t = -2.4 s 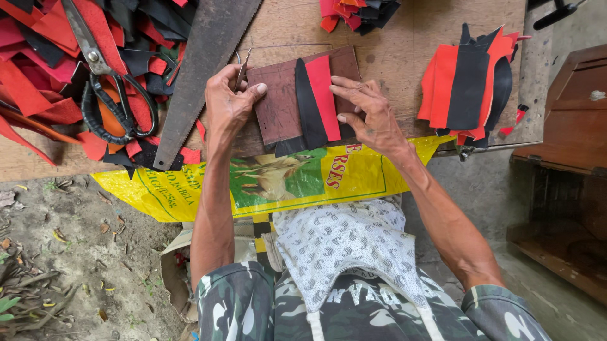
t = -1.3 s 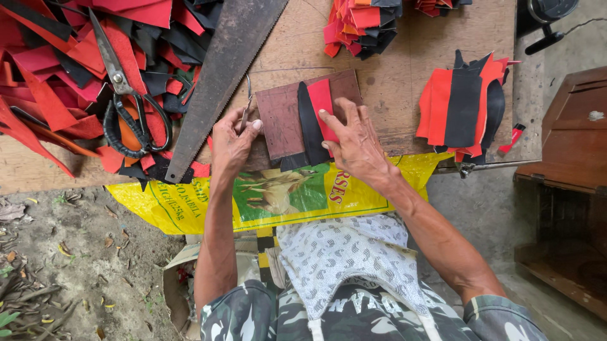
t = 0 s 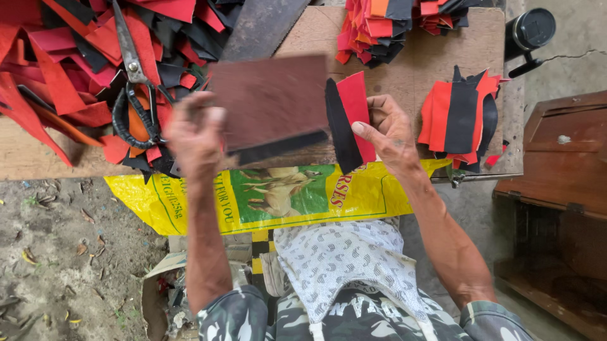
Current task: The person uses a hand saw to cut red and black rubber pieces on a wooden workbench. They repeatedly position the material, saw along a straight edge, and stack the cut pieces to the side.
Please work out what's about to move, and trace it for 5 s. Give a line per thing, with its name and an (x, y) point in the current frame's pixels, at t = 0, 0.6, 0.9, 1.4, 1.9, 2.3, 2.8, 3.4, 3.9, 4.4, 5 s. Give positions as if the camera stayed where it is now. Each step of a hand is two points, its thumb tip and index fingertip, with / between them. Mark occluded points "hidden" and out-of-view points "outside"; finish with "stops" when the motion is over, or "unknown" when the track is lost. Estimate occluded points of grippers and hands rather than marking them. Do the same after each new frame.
dark steel hand saw blade: (254, 40) (254, 40) (260, 44) (264, 48) (274, 44) (313, 66) (314, 70) (312, 76) (313, 78) (314, 81) (314, 83)
brown rectangular board with black edge: (270, 106) (84, 43) stops
red and black rubber piece: (350, 120) (331, 115) (327, 117) (334, 114) (334, 114) (335, 116) (335, 119) (325, 116) stops
small metal cutting blade: hidden hidden hidden hidden (188, 120) (284, 168) (293, 170) (295, 178) stops
left hand: (219, 111)/(208, 98) (211, 149)/(183, 141) (218, 142)/(193, 134) (218, 142)/(191, 131) (209, 141)/(194, 135) (303, 172)/(306, 170) (311, 171)/(312, 167) (308, 179)/(310, 171) (308, 181)/(303, 165) stops
right hand: (355, 127)/(361, 106) (337, 135)/(348, 105) (333, 152)/(337, 117) (392, 106)/(395, 89) (372, 133)/(378, 110) (338, 143)/(340, 106) (337, 148)/(342, 107) (334, 148)/(338, 105) (310, 131)/(312, 100) (310, 133)/(310, 103) (310, 134)/(304, 103)

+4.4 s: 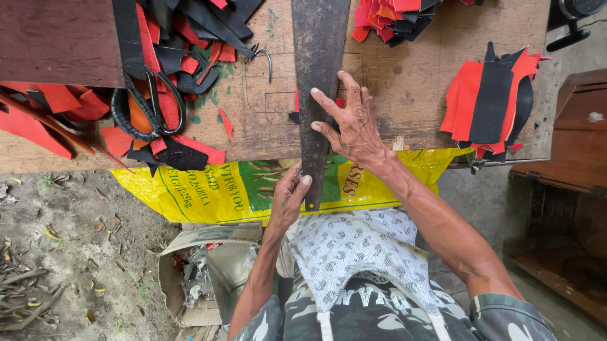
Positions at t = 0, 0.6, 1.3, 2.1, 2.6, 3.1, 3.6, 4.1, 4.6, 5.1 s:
small metal cutting blade: (298, 172) (298, 175) (252, 151) (277, 99) (292, 97) (294, 133) (297, 143) (274, 101) (294, 117) (298, 134)
left hand: (309, 178)/(309, 158) (311, 178)/(309, 159) (262, 144)/(264, 130) (286, 88)/(284, 94) (296, 90)/(290, 96) (298, 125)/(296, 124) (301, 131)/(299, 131) (284, 90)/(284, 95) (299, 105)/(297, 108) (302, 129)/(301, 134)

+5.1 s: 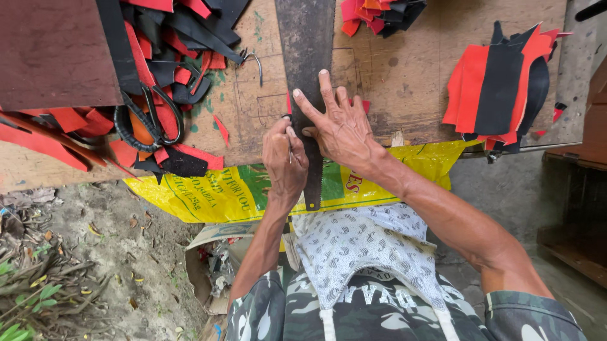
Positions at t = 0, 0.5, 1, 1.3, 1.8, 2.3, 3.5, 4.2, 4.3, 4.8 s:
dark steel hand saw blade: (306, 64) (306, 64) (262, 55) (231, 45) (251, 38) (249, 43) (242, 62) (317, 63) (318, 60) (306, 61)
red and black rubber piece: hidden (328, 107) (317, 109) (338, 104) (489, 87) (472, 84) stops
orange and black rubber piece: hidden hidden hidden outside outside outside (314, 114) (285, 115) stops
small metal cutting blade: (288, 135) (261, 164) (221, 170) (201, 173) (211, 172) (215, 173) (214, 174) (284, 182) (286, 185) (290, 188)
left hand: (292, 131)/(291, 136) (267, 162)/(269, 151) (243, 178)/(244, 171) (222, 166)/(221, 165) (231, 166)/(230, 167) (234, 163)/(234, 164) (229, 168)/(233, 169) (306, 182)/(310, 180) stops
right hand: (311, 132)/(296, 92) (313, 130)/(311, 92) (339, 125)/(335, 86) (350, 108)/(353, 98) (541, 92)/(563, 72) outside (333, 135)/(324, 96) (335, 143)/(325, 105) (338, 142)/(330, 112) (328, 148)/(329, 112)

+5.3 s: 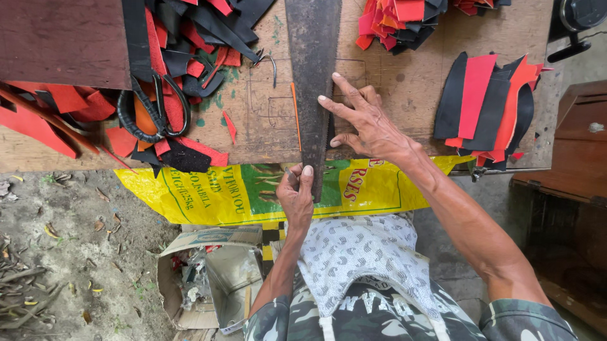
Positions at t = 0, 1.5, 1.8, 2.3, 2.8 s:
small metal cutting blade: (291, 177) (291, 177) (293, 180) (271, 149) (278, 101)
left hand: (308, 169)/(310, 166) (309, 168)/(311, 170) (310, 170)/(310, 171) (276, 137)/(272, 134) (288, 88)/(289, 96)
right hand: (336, 146)/(321, 101) (339, 147)/(321, 99) (314, 144)/(319, 100) (321, 148)/(307, 96) (322, 148)/(308, 96)

